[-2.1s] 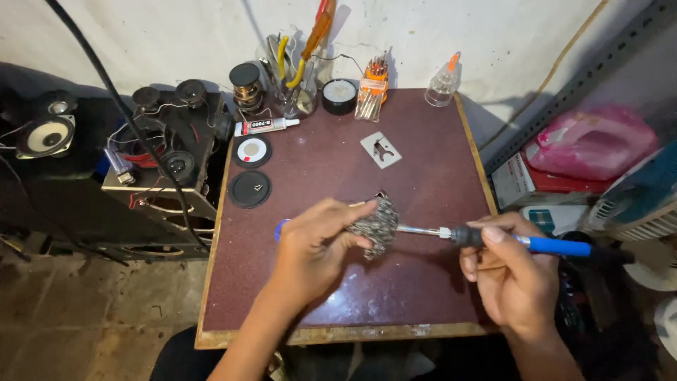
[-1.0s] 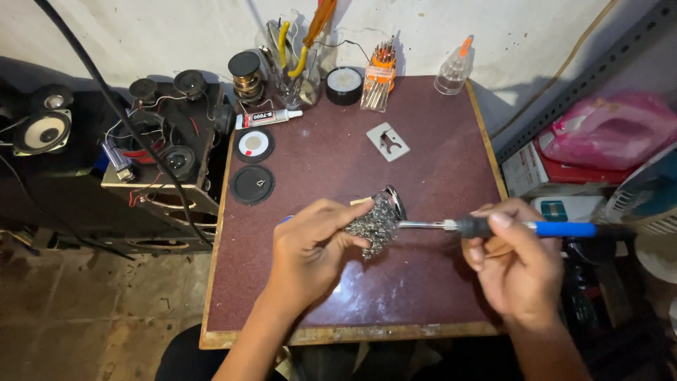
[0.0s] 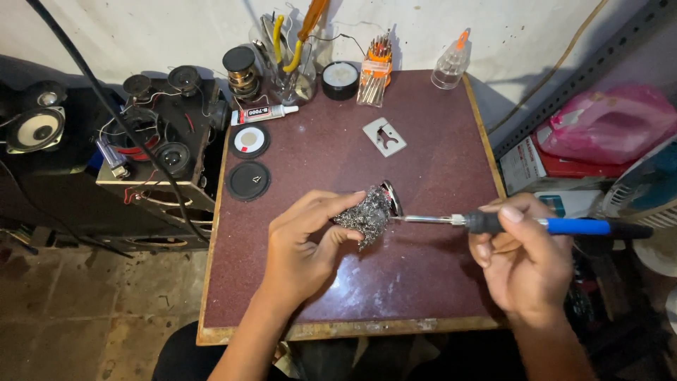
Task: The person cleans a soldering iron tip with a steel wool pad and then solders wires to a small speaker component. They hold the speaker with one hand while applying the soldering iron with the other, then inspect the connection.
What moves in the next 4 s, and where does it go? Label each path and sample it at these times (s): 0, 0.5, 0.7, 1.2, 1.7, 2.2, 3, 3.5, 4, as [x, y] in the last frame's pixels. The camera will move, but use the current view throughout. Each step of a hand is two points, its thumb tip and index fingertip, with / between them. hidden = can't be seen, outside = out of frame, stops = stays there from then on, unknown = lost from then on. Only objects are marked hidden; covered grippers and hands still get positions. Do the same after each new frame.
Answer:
blue-handled soldering iron: [508, 223] [498, 226] [490, 222] [474, 212] [477, 212] [506, 201] [507, 213] [484, 218] [493, 215]
steel wool pad: [366, 217] [369, 219] [369, 219] [365, 216] [368, 220] [350, 205] [364, 218] stops
left hand: [364, 227]/[360, 197] [359, 226]/[362, 202] [357, 223]/[364, 202] [347, 224]/[361, 199] [354, 226]/[367, 203] [337, 213]/[339, 188] [353, 227]/[353, 204] [349, 224]/[360, 207] [356, 226]/[358, 205]
right hand: [506, 215]/[490, 218] [494, 218]/[480, 223] [487, 213]/[475, 222] [473, 201]/[457, 209] [473, 201]/[465, 207] [513, 185]/[493, 197] [510, 196]/[499, 214] [484, 204]/[472, 214] [494, 203]/[483, 211]

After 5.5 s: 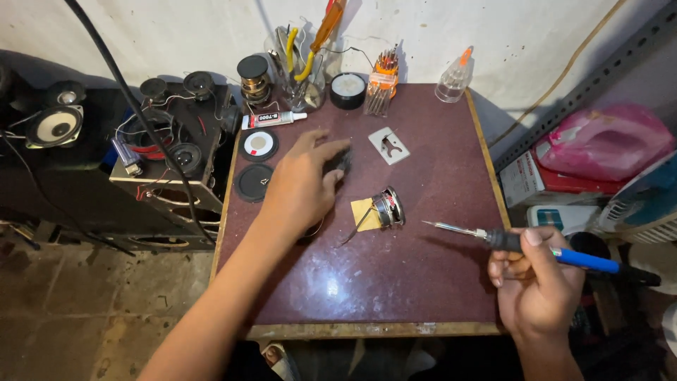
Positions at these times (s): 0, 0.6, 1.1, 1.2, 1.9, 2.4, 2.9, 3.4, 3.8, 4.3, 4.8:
blue-handled soldering iron: [529, 247] [527, 248] [526, 247] [525, 247] [521, 248] [494, 261] [460, 277] [458, 279] [454, 277] [451, 277] [447, 280]
steel wool pad: [338, 162] [356, 147] stops
left hand: [334, 176]/[346, 142] [381, 216]/[383, 203] [383, 213]/[382, 209] [383, 213]/[379, 211] [387, 208]/[385, 204] stops
right hand: [531, 235]/[520, 245] [529, 237]/[515, 244] [528, 237]/[514, 242] [529, 237]/[515, 242] [522, 239]/[509, 241] [481, 258]/[477, 233] [448, 276]/[450, 252] [448, 278]/[451, 256] [442, 277]/[445, 257] [441, 278]/[442, 258] [436, 279]/[437, 261]

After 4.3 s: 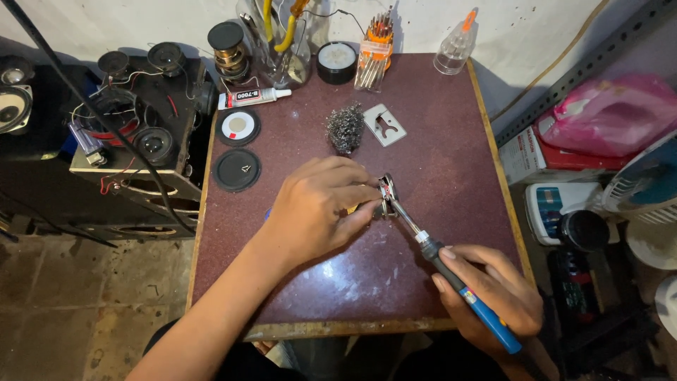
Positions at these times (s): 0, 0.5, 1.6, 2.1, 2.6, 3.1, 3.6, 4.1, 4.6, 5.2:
blue-handled soldering iron: [453, 275] [448, 278] [441, 281] [448, 281] [439, 280] [437, 279] [437, 278] [480, 268] [486, 254] [476, 258]
right hand: [441, 275]/[443, 254] [436, 276]/[437, 258] [429, 275]/[423, 264] [438, 279]/[431, 264] [424, 273]/[417, 266] [423, 272]/[416, 267] [425, 276]/[422, 262] [471, 267]/[470, 236] [486, 245]/[467, 226] [470, 253]/[459, 232]

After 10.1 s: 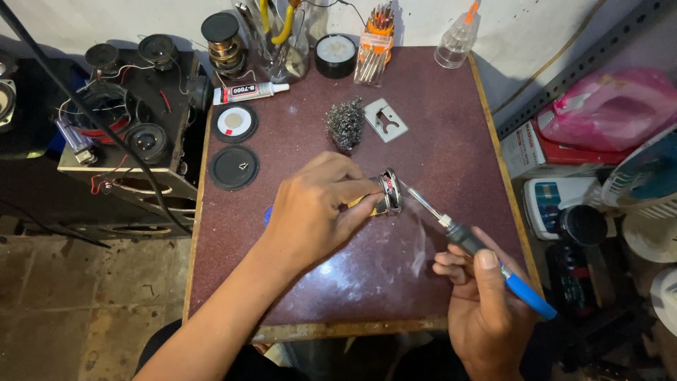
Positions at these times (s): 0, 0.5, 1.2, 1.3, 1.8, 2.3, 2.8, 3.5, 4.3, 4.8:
blue-handled soldering iron: [486, 257] [501, 243] [504, 240] [504, 240] [503, 240] [491, 212] [455, 145] [442, 138] [437, 141] [434, 140]
steel wool pad: [345, 123] [345, 123] [345, 123] [345, 123] [345, 123] [345, 123] [345, 123] [350, 118] [301, 117] [301, 117]
small round speaker: [387, 192] [387, 193] [389, 192] [390, 191] [388, 191] [387, 192] [389, 196] [390, 198] [388, 198] [388, 206]
left hand: [380, 196]/[379, 190] [380, 196]/[378, 189] [380, 195]/[380, 191] [379, 196]/[380, 191] [387, 208]/[384, 159] [390, 215]/[382, 146] [386, 224]/[381, 153] [361, 158]/[380, 130] [389, 231]/[394, 168] [388, 225]/[397, 176]
right hand: [485, 254]/[472, 229] [509, 240]/[489, 218] [507, 236]/[488, 216] [506, 236]/[489, 215] [507, 236]/[491, 213] [498, 212]/[480, 191] [457, 127]/[439, 133] [438, 120]/[424, 129] [432, 122]/[424, 125] [430, 123]/[422, 129]

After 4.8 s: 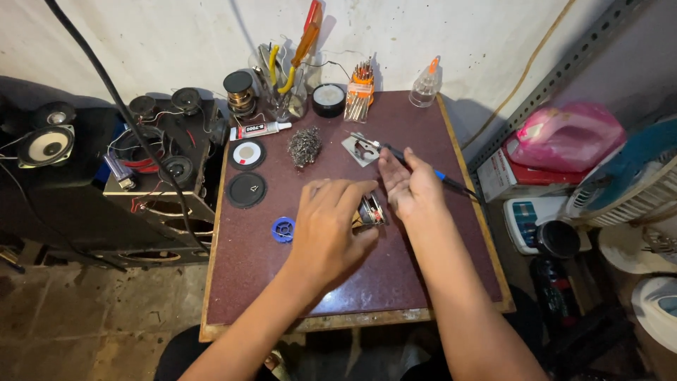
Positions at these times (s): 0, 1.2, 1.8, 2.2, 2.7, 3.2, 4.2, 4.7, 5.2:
small round speaker: [369, 210] [352, 224] [348, 224] [347, 223] [345, 221] [367, 227] [390, 202] stops
short black wire: hidden hidden hidden hidden hidden hidden [358, 238] [355, 251] [374, 251]
left hand: [372, 227]/[375, 186] [370, 225]/[347, 200] [364, 231]/[342, 202] [359, 231]/[339, 202] [355, 230]/[338, 202] [385, 241]/[361, 202] [368, 222]/[357, 182] [366, 224]/[357, 189] [373, 227]/[362, 200]
right hand: [408, 151]/[402, 156] [411, 147]/[403, 155] [414, 149]/[404, 162] [412, 149]/[402, 161] [418, 146]/[414, 168] [380, 254]/[377, 187] [393, 226]/[397, 177] [391, 225]/[396, 176] [400, 211]/[396, 177]

